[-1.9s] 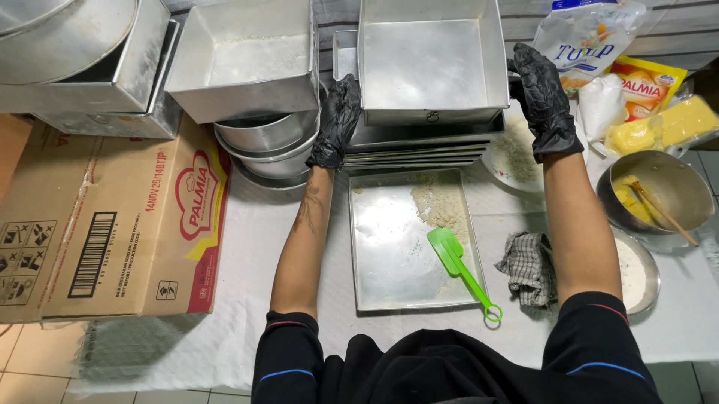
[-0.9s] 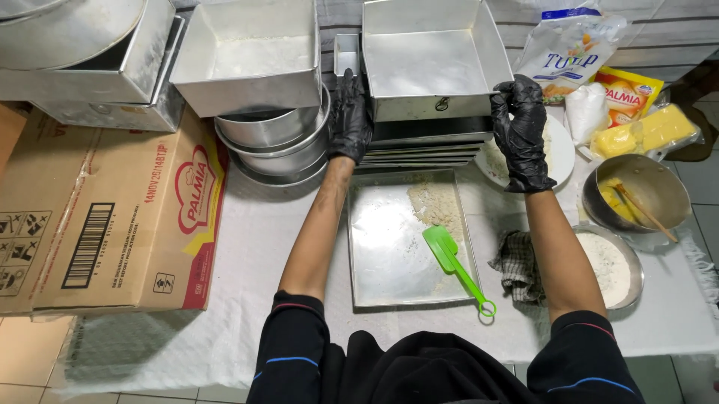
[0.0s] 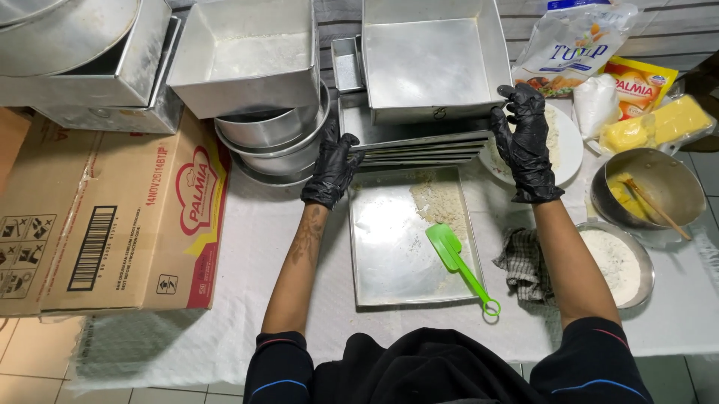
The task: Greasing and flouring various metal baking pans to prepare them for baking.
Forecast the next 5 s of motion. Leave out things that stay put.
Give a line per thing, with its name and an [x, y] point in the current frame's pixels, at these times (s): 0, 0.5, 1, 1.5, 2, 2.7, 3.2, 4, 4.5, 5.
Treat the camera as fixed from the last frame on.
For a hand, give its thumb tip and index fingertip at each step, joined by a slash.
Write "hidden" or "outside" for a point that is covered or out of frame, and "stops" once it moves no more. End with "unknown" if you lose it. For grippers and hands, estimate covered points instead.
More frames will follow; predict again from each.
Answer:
deep square metal baking pan: [247, 57] [247, 57] [247, 57] [247, 57] [247, 57] [233, 63] [325, 211] [364, 268] stops
left hand: [368, 149]/[359, 130] [348, 144]/[349, 134] [352, 149]/[341, 130] [345, 145]/[329, 124] [250, 109]/[261, 77] [232, 115]/[216, 88] [278, 232]/[246, 217] [308, 264]/[296, 235] stops
right hand: [495, 106]/[501, 87] [500, 107]/[502, 89] [493, 121]/[537, 79] [481, 103]/[495, 82] [497, 171]/[519, 142] [459, 275]/[461, 254] [461, 280]/[465, 252] [457, 275]/[462, 254] stops

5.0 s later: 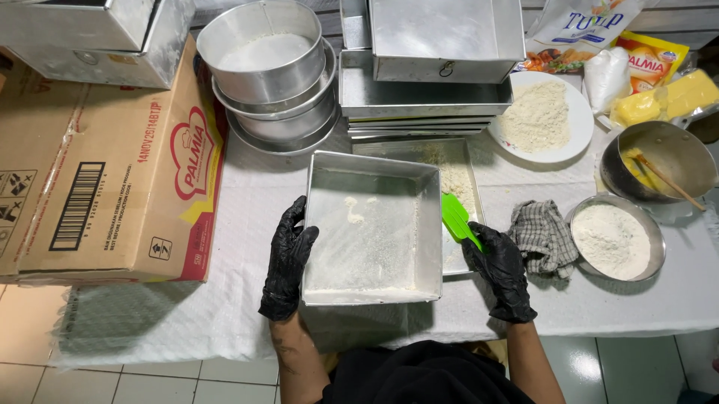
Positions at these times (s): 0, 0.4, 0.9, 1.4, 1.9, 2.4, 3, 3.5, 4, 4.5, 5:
deep square metal baking pan: [373, 229] [373, 230] [372, 231] [375, 230] [360, 212] [344, 199] [371, 190] [381, 186] [354, 194] [364, 201] [370, 196]
green plastic spatula: [463, 226] [463, 221] [463, 217] [465, 217] [482, 197] [489, 183] [476, 191] [383, 175] [379, 240] [398, 246] [418, 258]
left hand: [314, 227]/[302, 199] [313, 229]/[301, 202] [312, 230]/[300, 205] [315, 228]/[304, 204] [314, 229]/[285, 197] [311, 231]/[277, 202] [319, 183]/[298, 149] [351, 160]/[340, 135] [336, 169]/[322, 152] [327, 193]/[314, 181] [330, 195]/[313, 182]
right hand: [464, 242]/[469, 225] [467, 240]/[472, 224] [465, 236]/[471, 223] [464, 237]/[470, 225] [477, 221]/[486, 205] [481, 206]/[491, 194] [473, 205]/[485, 185] [397, 198]/[394, 181] [397, 254]/[391, 239] [413, 251]/[427, 253] [441, 258]/[447, 263]

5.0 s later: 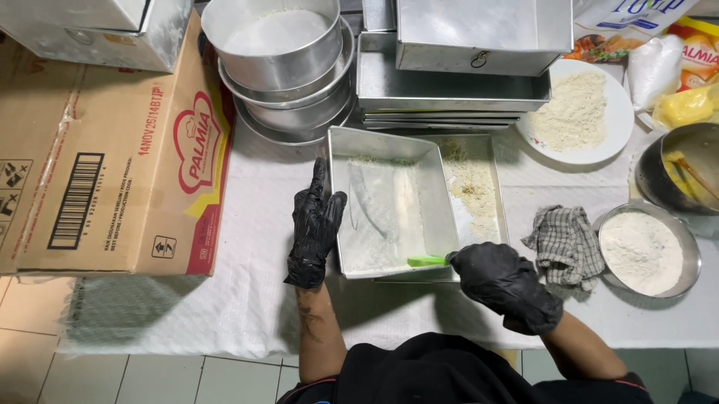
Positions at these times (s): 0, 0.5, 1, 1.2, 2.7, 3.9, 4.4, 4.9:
deep square metal baking pan: [391, 203] [390, 201] [390, 199] [384, 199] [401, 198] [408, 194] [409, 190] [415, 192]
green plastic spatula: [433, 260] [413, 180] [414, 186] [413, 213] [418, 197] [390, 185] [381, 201] [372, 202]
left hand: [345, 194]/[325, 177] [346, 194]/[330, 176] [346, 193]/[332, 176] [338, 190]/[320, 170] [333, 165]/[333, 145] [344, 161]/[349, 143] [339, 153]/[346, 137] [353, 141]/[349, 132]
right hand: [458, 263]/[465, 268] [419, 193]/[421, 197] [422, 188]/[421, 190] [438, 204]/[434, 204] [442, 208]/[451, 200] [404, 209]/[406, 213] [406, 223]/[407, 223] [392, 219]/[395, 216]

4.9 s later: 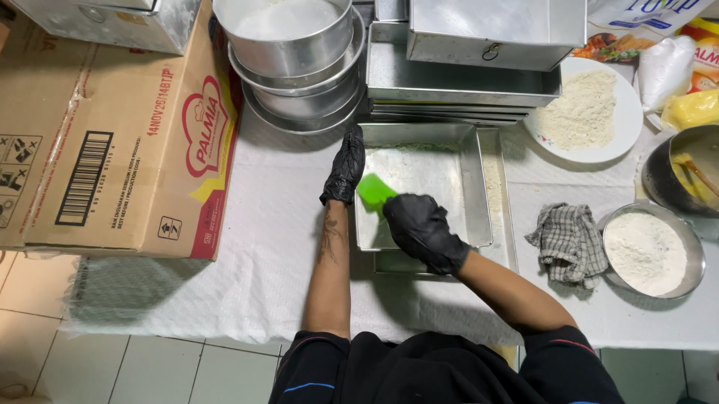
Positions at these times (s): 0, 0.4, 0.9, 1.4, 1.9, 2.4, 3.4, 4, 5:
green plastic spatula: [379, 194] [391, 208] [387, 194] [387, 147] [393, 213] [392, 203] [393, 190] [392, 223] [485, 173]
left hand: [361, 134]/[357, 125] [360, 156]/[365, 138] [371, 155]/[358, 136] [374, 168]/[362, 143] [373, 164]/[364, 146] [377, 167]/[366, 147] [368, 174]/[375, 166] [369, 172]/[376, 162] [377, 188]/[367, 160]
right hand: [398, 212]/[402, 210] [406, 221]/[410, 216] [399, 215]/[404, 209] [400, 165]/[403, 158] [412, 216]/[407, 203] [404, 212]/[409, 210] [401, 203]/[405, 199] [404, 224]/[414, 226] [488, 185]/[495, 175]

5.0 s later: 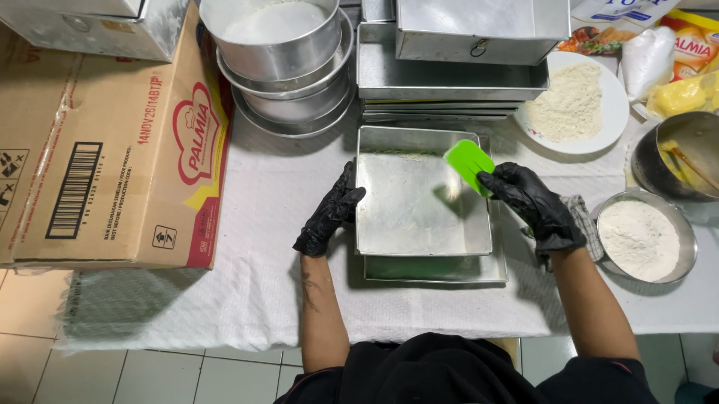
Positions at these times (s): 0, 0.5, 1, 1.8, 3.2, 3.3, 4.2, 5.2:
deep square metal baking pan: [422, 192] [394, 193] [386, 195] [402, 191] [410, 190] stops
green plastic spatula: [474, 169] [454, 222] [433, 185] [374, 187] [365, 159] [362, 150] [363, 163] [380, 228]
left hand: [368, 189]/[357, 162] [285, 176]/[297, 156] [336, 184]/[317, 162] [347, 172]/[346, 164] [346, 167]/[337, 148] [347, 166]/[339, 147] [352, 172]/[351, 158] [350, 177]/[337, 154]
right hand: [478, 182]/[484, 172] [454, 224]/[454, 222] [438, 204]/[437, 195] [395, 204]/[383, 178] [375, 174]/[371, 160] [378, 173]/[373, 154] [378, 182]/[373, 154] [392, 229]/[382, 204]

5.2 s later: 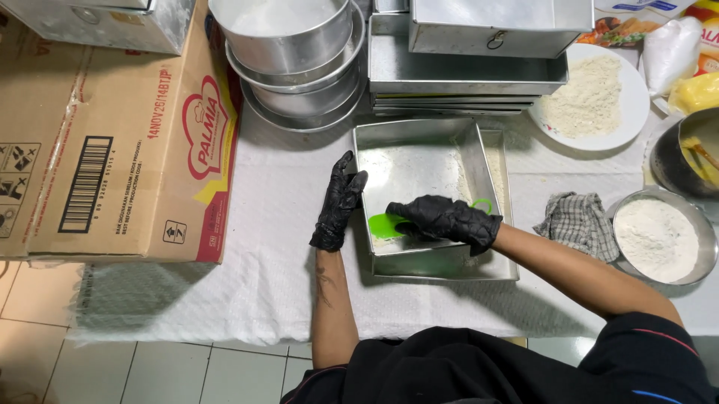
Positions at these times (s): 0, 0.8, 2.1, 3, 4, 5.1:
deep square metal baking pan: [424, 186] [419, 206] [413, 189] [419, 187] stops
green plastic spatula: [390, 226] [459, 174] [371, 148] [373, 147] [375, 166] [375, 185]
left hand: [360, 174]/[348, 151] [319, 174]/[341, 166] [357, 173]/[348, 148] [362, 175]/[357, 150] stops
right hand: [402, 226]/[392, 201] [466, 181]/[475, 176] [377, 163]/[377, 143] [375, 161]/[379, 145] [379, 179]/[383, 165] [380, 198]/[380, 185]

